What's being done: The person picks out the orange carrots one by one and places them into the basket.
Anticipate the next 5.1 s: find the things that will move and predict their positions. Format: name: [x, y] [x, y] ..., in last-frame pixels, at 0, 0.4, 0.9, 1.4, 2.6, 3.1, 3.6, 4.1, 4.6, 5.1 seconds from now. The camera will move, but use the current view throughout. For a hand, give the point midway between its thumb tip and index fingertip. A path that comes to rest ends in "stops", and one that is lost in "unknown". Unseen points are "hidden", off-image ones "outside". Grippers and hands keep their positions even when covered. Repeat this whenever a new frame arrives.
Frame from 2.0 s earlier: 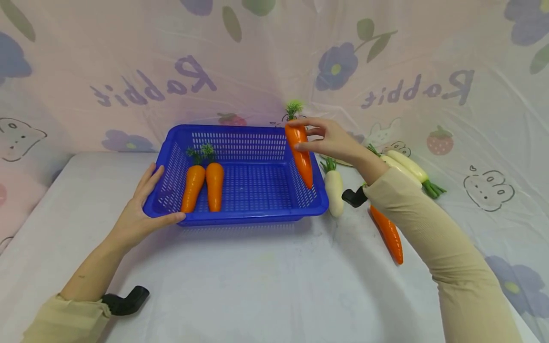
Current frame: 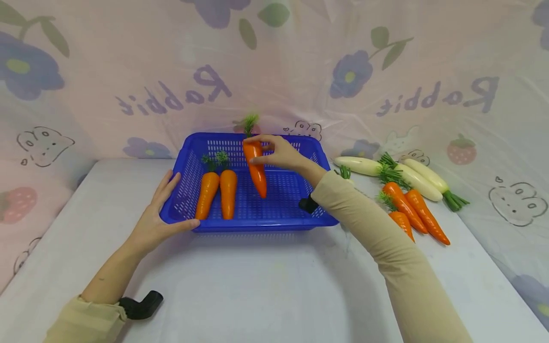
orange carrot with green top: [256, 168] [253, 176] [252, 185] [249, 193] stops
right hand: [250, 152] [245, 162] [244, 172] [241, 181] [250, 161] [266, 139] [283, 133] [310, 136] [332, 142] [351, 156]

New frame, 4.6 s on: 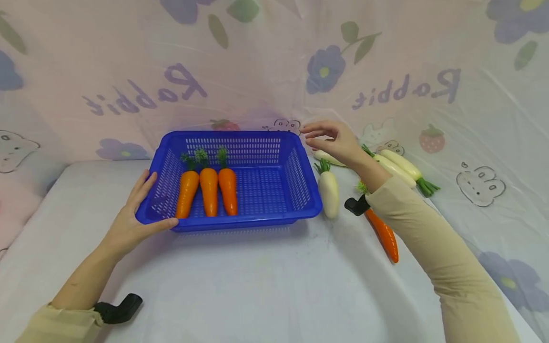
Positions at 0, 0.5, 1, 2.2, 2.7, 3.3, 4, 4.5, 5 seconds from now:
orange carrot with green top: [383, 232] [383, 232] [383, 232] [383, 232] [381, 230] [368, 223] [354, 209] [350, 192] [340, 181]
right hand: [308, 135] [327, 149] [345, 162] [370, 195] [376, 211] [367, 210] [353, 194] [351, 176] [342, 165]

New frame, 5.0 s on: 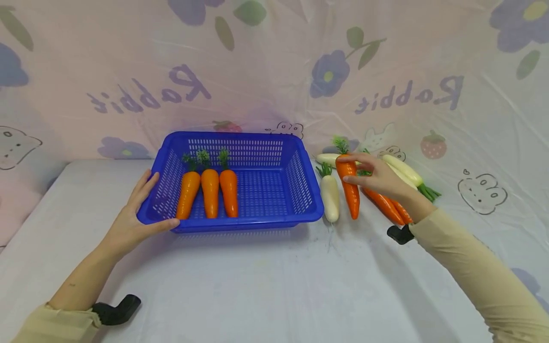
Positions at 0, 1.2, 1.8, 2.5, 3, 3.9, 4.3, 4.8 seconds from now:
orange carrot with green top: [349, 187] [311, 160] [284, 151] [252, 151] [247, 170] [251, 189] [247, 191] [248, 192]
right hand: [345, 169] [304, 144] [277, 135] [243, 136] [238, 156] [240, 177] [241, 180] [240, 181]

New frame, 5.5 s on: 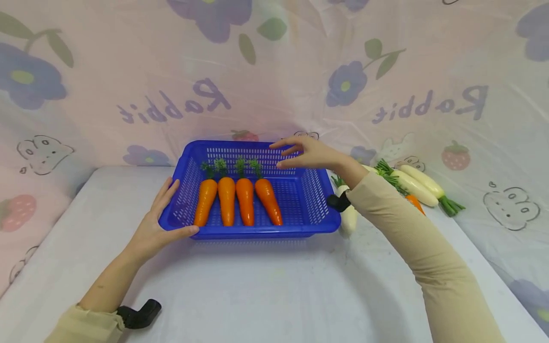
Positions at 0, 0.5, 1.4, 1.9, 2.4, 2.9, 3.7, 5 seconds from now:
orange carrot with green top: [400, 212] [400, 212] [400, 212] [400, 212] [400, 212] [401, 211] [388, 221] [374, 210]
right hand: [276, 157] [306, 153] [350, 169] [367, 179] [377, 188] [383, 194] [377, 203] [366, 191]

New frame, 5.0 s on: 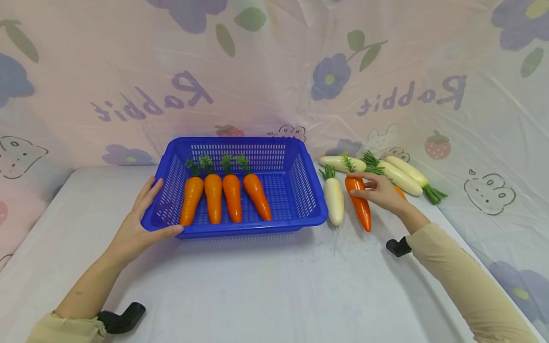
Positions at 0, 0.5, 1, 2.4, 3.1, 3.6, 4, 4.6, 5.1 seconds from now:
orange carrot with green top: [359, 202] [358, 190] [352, 179] [297, 147] [274, 151] [268, 168] [268, 178] [265, 187] [265, 193]
right hand: [353, 184] [352, 170] [346, 158] [290, 126] [266, 132] [259, 153] [259, 165] [260, 174] [259, 183]

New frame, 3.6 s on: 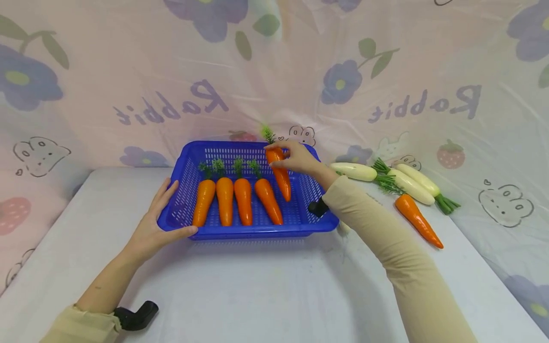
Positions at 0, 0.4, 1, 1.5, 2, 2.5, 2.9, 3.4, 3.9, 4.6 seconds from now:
orange carrot with green top: [280, 172] [280, 182] [276, 191] [276, 197] stops
right hand: [270, 157] [270, 169] [271, 178] [269, 187] [272, 176] [276, 153] [289, 143] [308, 146] [332, 151] [364, 162]

